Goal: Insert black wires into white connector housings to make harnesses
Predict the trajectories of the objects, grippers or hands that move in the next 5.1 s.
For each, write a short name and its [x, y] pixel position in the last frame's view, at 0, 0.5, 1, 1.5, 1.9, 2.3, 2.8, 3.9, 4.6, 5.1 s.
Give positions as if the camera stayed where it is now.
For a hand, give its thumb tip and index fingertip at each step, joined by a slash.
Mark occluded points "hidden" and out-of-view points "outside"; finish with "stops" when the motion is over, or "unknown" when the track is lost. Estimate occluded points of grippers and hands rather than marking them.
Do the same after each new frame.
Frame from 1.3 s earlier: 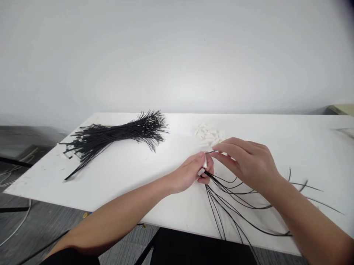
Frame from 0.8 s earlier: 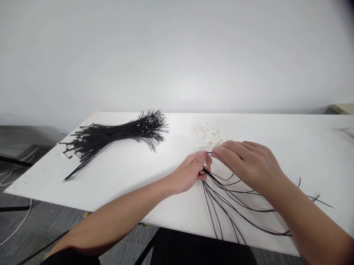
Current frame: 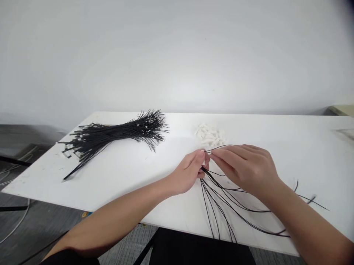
black wire harness with white connectors: [211, 177] [210, 179] [206, 166] [205, 168] [208, 171] [205, 162] [202, 159] [210, 165] stops
left hand: [204, 149]/[206, 166] [208, 156]/[204, 171] [191, 136]/[194, 154] [193, 136]/[197, 156] [201, 143]/[206, 162] [194, 139]/[201, 156] [194, 139]/[202, 157] [199, 141]/[204, 161] [197, 140]/[202, 160] [196, 139]/[202, 162]
right hand: [220, 155]/[216, 158] [221, 158]/[217, 163] [218, 156]/[224, 146] [224, 141]/[234, 154] [236, 126]/[234, 134] [216, 145]/[218, 146] [210, 161]/[209, 165] [220, 148]/[221, 155] [299, 101]/[288, 104] [242, 139]/[243, 140]

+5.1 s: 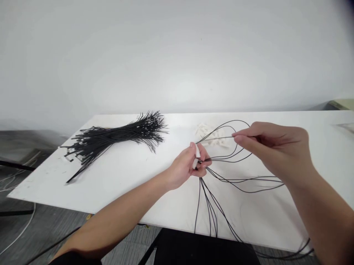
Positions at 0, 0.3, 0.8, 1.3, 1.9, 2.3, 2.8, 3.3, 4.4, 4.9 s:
black wire harness with white connectors: [208, 163] [208, 164] [207, 164] [207, 164] [208, 165] [208, 170] [209, 171] [209, 168] [203, 157] [203, 157]
left hand: [194, 138]/[201, 161] [193, 140]/[200, 164] [193, 140]/[201, 164] [195, 139]/[199, 163] [200, 143]/[203, 164] [204, 148]/[205, 169] [205, 149]/[205, 169] [203, 147]/[204, 168] [192, 139]/[202, 156] [192, 139]/[201, 155]
right hand: [239, 137]/[240, 137] [239, 138]/[241, 142] [238, 138]/[240, 142] [238, 140]/[237, 143] [223, 145]/[221, 145] [219, 150]/[213, 155] [219, 151]/[212, 156] [218, 149]/[213, 153] [213, 159]/[213, 162] [211, 154]/[209, 156]

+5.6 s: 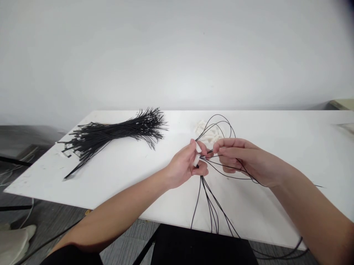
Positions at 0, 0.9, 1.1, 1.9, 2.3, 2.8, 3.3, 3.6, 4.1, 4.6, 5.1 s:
black wire harness with white connectors: [205, 158] [207, 154] [208, 155] [213, 157] [213, 158] [214, 158] [214, 161] [214, 163] [214, 169] [214, 168] [206, 154]
left hand: [195, 138]/[203, 155] [195, 136]/[201, 153] [198, 138]/[204, 153] [212, 151]/[220, 157] [210, 152]/[220, 155] [211, 152]/[218, 157] [211, 154]/[224, 162] [210, 152]/[223, 163] [213, 157]/[225, 173] [210, 153]/[223, 169] [198, 141]/[214, 145]
right hand: [219, 153]/[215, 156] [292, 106]/[279, 100] [317, 91]/[301, 98] [244, 143]/[247, 149] [244, 146]/[248, 152] [242, 147]/[251, 154] [239, 143]/[241, 150] [226, 144]/[221, 143] [226, 148]/[224, 155] [225, 147]/[222, 151] [218, 161]/[216, 164]

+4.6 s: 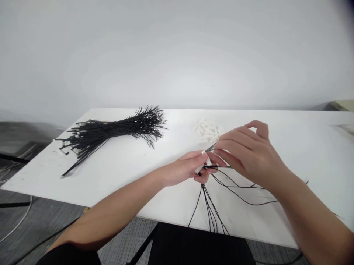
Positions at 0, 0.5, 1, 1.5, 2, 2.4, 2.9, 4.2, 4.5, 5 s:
black wire harness with white connectors: [212, 167] [204, 153] [205, 153] [207, 153] [209, 156] [210, 158] [210, 159] [209, 162] stops
left hand: [209, 152]/[222, 168] [197, 140]/[213, 145] [198, 140]/[212, 146] [200, 142]/[212, 151] [201, 144]/[214, 154] [202, 145]/[216, 159] [201, 145]/[217, 160] [204, 147]/[213, 162] stops
right hand: [224, 147]/[221, 150] [216, 161]/[215, 163] [219, 152]/[216, 155] [262, 111]/[255, 117] [312, 92]/[290, 95] [245, 132]/[251, 134] [247, 133]/[253, 135] [226, 148]/[226, 144] [226, 148]/[217, 149] [222, 147]/[218, 153]

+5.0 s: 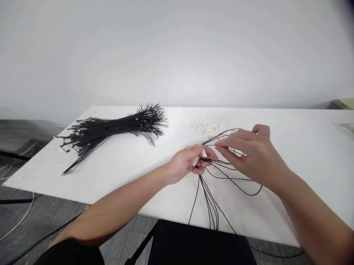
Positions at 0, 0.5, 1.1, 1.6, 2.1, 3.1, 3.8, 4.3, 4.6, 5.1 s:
black wire harness with white connectors: [211, 161] [211, 165] [211, 166] [211, 169] [211, 171] [210, 171] [210, 170] [210, 170] [209, 166] [209, 151]
left hand: [207, 145]/[215, 161] [208, 147]/[215, 166] [208, 147]/[214, 167] [210, 149]/[214, 171] [208, 150]/[212, 173] [209, 150]/[212, 173] [209, 150]/[210, 173] [207, 150]/[211, 169] [205, 146]/[211, 163] [199, 141]/[208, 155]
right hand: [225, 145]/[221, 151] [225, 148]/[225, 156] [225, 148]/[222, 156] [230, 146]/[223, 151] [228, 149]/[225, 155] [221, 149]/[218, 154] [224, 148]/[215, 154] [222, 149]/[216, 157] [222, 145]/[215, 151] [238, 142]/[237, 144]

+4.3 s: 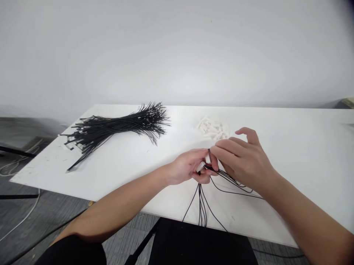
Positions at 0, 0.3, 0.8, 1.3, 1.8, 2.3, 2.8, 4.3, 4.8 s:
black wire harness with white connectors: [212, 170] [211, 166] [211, 151] [208, 145] [212, 151] [215, 154] [215, 154] [215, 157] [216, 165]
left hand: [209, 150]/[213, 169] [207, 146]/[213, 163] [201, 140]/[211, 155] [193, 133]/[203, 140] [201, 138]/[210, 150] [208, 142]/[217, 155] [208, 144]/[219, 157] [210, 147]/[221, 159] [211, 148]/[217, 167]
right hand: [225, 149]/[219, 157] [225, 145]/[217, 150] [242, 142]/[240, 144] [234, 152]/[223, 152] [300, 97]/[286, 100] [264, 119]/[269, 122] [253, 136]/[261, 141] [234, 142]/[232, 138] [228, 145]/[233, 149]

